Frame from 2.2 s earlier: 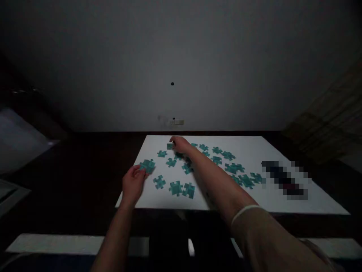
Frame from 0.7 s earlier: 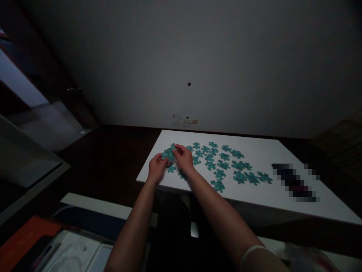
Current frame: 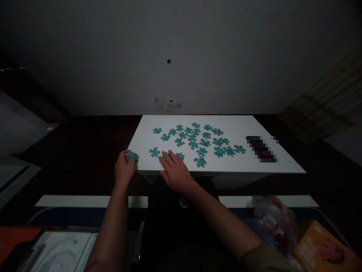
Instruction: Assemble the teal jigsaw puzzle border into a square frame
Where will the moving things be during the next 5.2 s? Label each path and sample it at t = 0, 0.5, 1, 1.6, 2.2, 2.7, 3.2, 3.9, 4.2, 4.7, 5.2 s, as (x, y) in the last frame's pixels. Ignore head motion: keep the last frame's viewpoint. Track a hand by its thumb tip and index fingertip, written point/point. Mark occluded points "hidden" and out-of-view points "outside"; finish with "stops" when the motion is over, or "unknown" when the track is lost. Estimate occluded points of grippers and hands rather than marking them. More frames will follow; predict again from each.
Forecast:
stack of teal puzzle pieces: (132, 156) (140, 152) (137, 155) stops
teal puzzle piece: (157, 130) (157, 130) (157, 130) (157, 130) (156, 130) (163, 132) (169, 133) stops
left hand: (132, 158)/(131, 152) (138, 154)/(135, 149) (178, 149)/(171, 138) (196, 146)/(187, 135) (174, 133)/(166, 128) (180, 137)/(175, 130) (185, 163)/(182, 149) (176, 166)/(181, 162) (180, 167)/(183, 160) (178, 169)/(182, 161) (175, 172)/(179, 166)
right hand: (161, 174)/(155, 160) (173, 162)/(165, 152) (213, 159)/(223, 146) (208, 147)/(215, 137) (200, 162)/(198, 148) (202, 156)/(199, 146) (199, 169)/(196, 158) (195, 171)/(192, 161) (201, 173)/(194, 174) (184, 170)/(177, 168) (183, 159)/(183, 150)

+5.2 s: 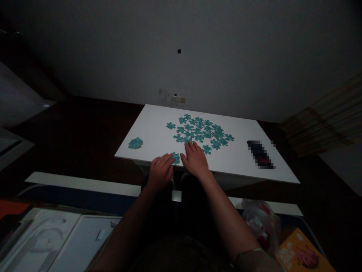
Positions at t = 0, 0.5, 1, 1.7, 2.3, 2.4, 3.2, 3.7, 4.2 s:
stack of teal puzzle pieces: (176, 158) (175, 156) (176, 149) (174, 151) (171, 149) (170, 149) (168, 150) (165, 149) (168, 149)
left hand: (171, 166)/(176, 160) (173, 164)/(176, 158) (175, 152)/(178, 149) (172, 153)/(177, 149) (171, 153)/(175, 143) (170, 154)/(175, 146) (168, 154)/(170, 148) (167, 153)/(168, 141) (169, 154)/(171, 147)
right hand: (181, 154)/(182, 145) (184, 154)/(184, 149) (187, 152)/(183, 147) (192, 140)/(189, 136) (176, 148)/(172, 146) (174, 144)/(170, 142) (171, 131)/(166, 126) (170, 150)/(167, 149) (209, 137)/(205, 129)

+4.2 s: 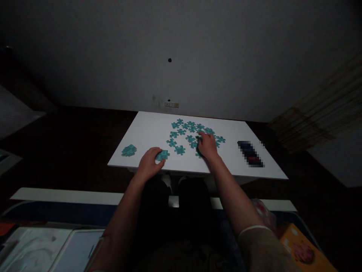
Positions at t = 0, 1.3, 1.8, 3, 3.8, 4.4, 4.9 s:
stack of teal puzzle pieces: (162, 155) (167, 157) (172, 160) (172, 160) (174, 163) (175, 163) (170, 160)
teal puzzle piece: (175, 125) (175, 125) (175, 125) (175, 125) (176, 127) (187, 107) hidden
left hand: (163, 159)/(165, 152) (170, 163)/(172, 146) (172, 163)/(174, 158) (173, 164)/(175, 155) (173, 169)/(176, 161) (173, 170)/(178, 157) (173, 164)/(171, 145)
right hand: (201, 141)/(197, 133) (170, 154)/(168, 151) (191, 138)/(191, 133) (176, 148)/(174, 151) (177, 129)/(177, 125) (188, 105)/(192, 105) (168, 161)/(165, 158)

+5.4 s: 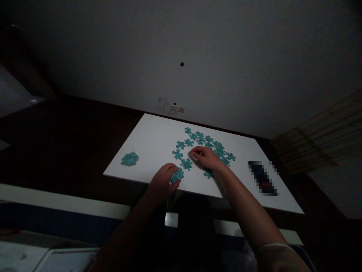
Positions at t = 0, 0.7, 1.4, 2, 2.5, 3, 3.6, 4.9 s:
right hand: (191, 154)/(189, 156) (198, 134)/(201, 135) (202, 130)/(203, 126) (179, 168)/(178, 165) (193, 140)/(188, 137) (197, 141)/(193, 137) (197, 143)/(196, 139) (214, 173)/(211, 163)

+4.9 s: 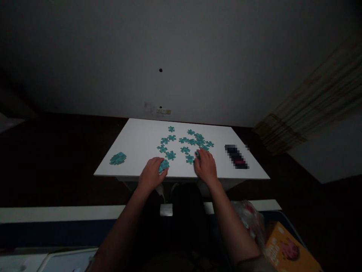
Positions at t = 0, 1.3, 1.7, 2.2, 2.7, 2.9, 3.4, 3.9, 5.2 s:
stack of teal puzzle pieces: (163, 166) (185, 170) (186, 171) stops
left hand: (165, 168)/(165, 161) (186, 173)/(189, 165) (186, 174)/(189, 166) (187, 175)/(189, 165) (185, 174)/(189, 166) (185, 173)/(189, 166) (186, 174)/(188, 166) (185, 174)/(186, 156) (183, 176)/(186, 170)
right hand: (196, 160)/(193, 153) (192, 159)/(187, 156) (189, 164)/(182, 159) (194, 158)/(197, 151) (196, 147)/(198, 145) (196, 143)/(200, 142) (196, 145)/(198, 143) (191, 154)/(192, 156) (198, 138)/(201, 136)

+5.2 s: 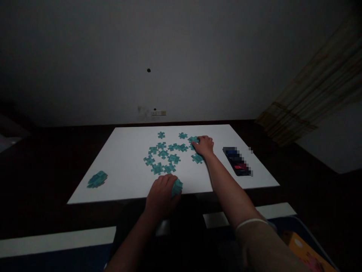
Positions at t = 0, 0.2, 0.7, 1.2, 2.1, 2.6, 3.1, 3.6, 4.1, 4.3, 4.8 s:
teal puzzle piece: (193, 140) (195, 140) (196, 141) (178, 185) hidden hidden hidden hidden hidden hidden hidden
teal puzzle piece: hidden hidden hidden (188, 143) (188, 143) (188, 141) (189, 142) (189, 141) (178, 182) hidden hidden
left hand: (175, 190)/(179, 183) (175, 190)/(180, 182) (176, 189)/(179, 181) (178, 190)/(178, 175) (180, 190)/(181, 180) (181, 191)/(182, 180) (181, 192)/(181, 181) (180, 192)/(183, 181) (180, 189)/(180, 181) (179, 188)/(179, 175) (177, 187)/(178, 174)
right hand: (192, 142)/(197, 139) (195, 141)/(196, 139) (197, 141)/(196, 139) (176, 187)/(173, 180) (183, 169)/(181, 168) (186, 143)/(189, 141) (189, 144)/(190, 141) (190, 142)/(193, 141) (179, 179)/(181, 175) (178, 183)/(178, 178) (176, 184)/(177, 182)

